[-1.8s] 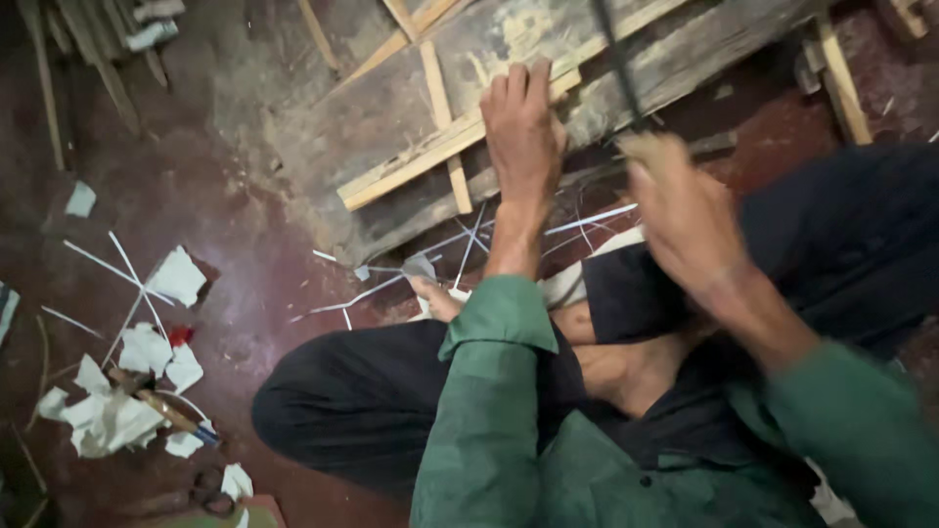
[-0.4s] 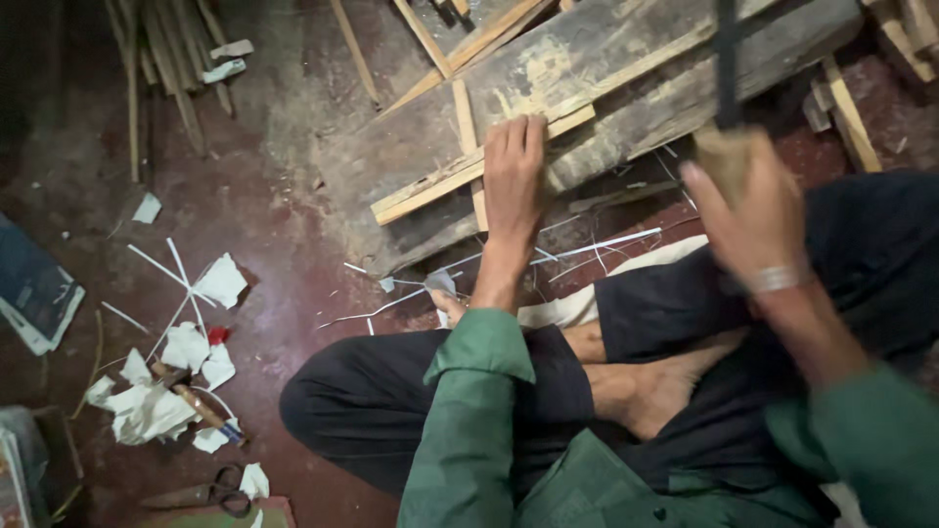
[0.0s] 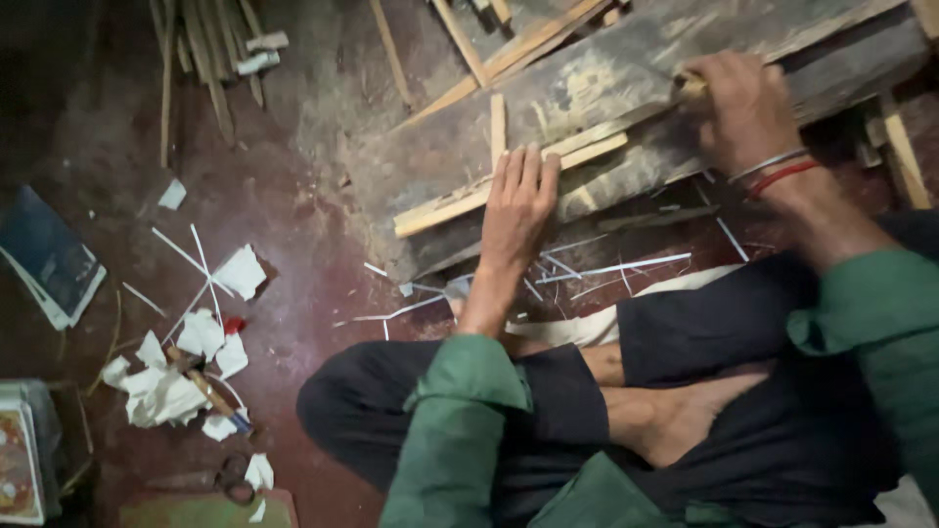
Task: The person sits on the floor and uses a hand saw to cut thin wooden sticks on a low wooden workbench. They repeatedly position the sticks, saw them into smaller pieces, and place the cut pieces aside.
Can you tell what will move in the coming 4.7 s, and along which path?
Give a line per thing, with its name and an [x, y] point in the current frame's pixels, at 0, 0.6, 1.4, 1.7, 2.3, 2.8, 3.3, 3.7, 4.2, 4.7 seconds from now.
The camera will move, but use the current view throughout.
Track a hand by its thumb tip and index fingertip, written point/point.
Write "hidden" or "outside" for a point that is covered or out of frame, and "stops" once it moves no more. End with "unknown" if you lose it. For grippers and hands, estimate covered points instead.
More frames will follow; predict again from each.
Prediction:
hand saw with wrapped handle: [657, 76] [601, 117] [586, 106] [581, 114] [579, 111] [666, 129] [725, 151] [722, 163] [576, 153] [567, 150]
short wooden stick: [506, 186] [306, 140] [505, 199] [521, 199] [529, 200] [488, 271] [476, 255] [498, 295] [491, 297] [491, 297]
long thin wooden strip: [638, 116] [609, 143] [595, 136] [596, 145] [580, 143] [586, 144] [586, 144] [586, 144] [610, 149] [600, 143]
left hand: [543, 184]/[549, 151] [325, 153]/[308, 147] [525, 213]/[500, 207] [541, 214]/[518, 205] [550, 212]/[521, 208] [464, 227]/[471, 205] [455, 248]/[459, 215] [484, 298]/[455, 282] [554, 179]/[546, 154] [544, 172]/[535, 159]
right hand: [709, 109]/[695, 78] [676, 140]/[665, 114] [644, 137]/[632, 114] [629, 145]/[624, 124] [633, 134]/[625, 114] [641, 150]/[657, 127] [680, 219]/[687, 200] [670, 224]/[674, 207] [588, 208]/[604, 189] [579, 209]/[597, 197]

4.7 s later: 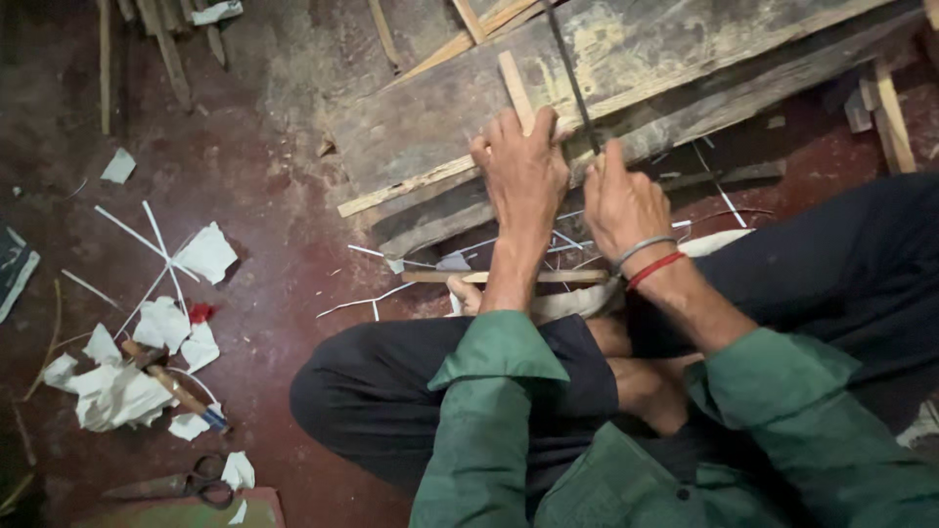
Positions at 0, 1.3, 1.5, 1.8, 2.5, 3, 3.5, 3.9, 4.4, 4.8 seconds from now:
hand saw with wrapped handle: [582, 110] [590, 121] [591, 125] [592, 133] [593, 145] [571, 81] [596, 135] [570, 94] [598, 157] [583, 101]
long thin wooden strip: [612, 104] [609, 80] [608, 89] [601, 91] [599, 108] [588, 79] [598, 96] [589, 105] [604, 108] [602, 97]
left hand: [561, 133]/[551, 119] [556, 123]/[553, 102] [558, 123]/[552, 105] [559, 131]/[548, 106] [544, 131]/[549, 103] [542, 135]/[546, 104] [547, 128]/[548, 95] [546, 136]/[548, 101] stops
right hand: [595, 173]/[612, 160] [603, 190]/[620, 186] [603, 198]/[622, 180] [619, 199]/[620, 188] [619, 178]/[616, 177] [613, 155]/[611, 163] [610, 157]/[612, 167] [601, 150]/[605, 155] [612, 167]/[612, 161] [611, 151]/[609, 159]

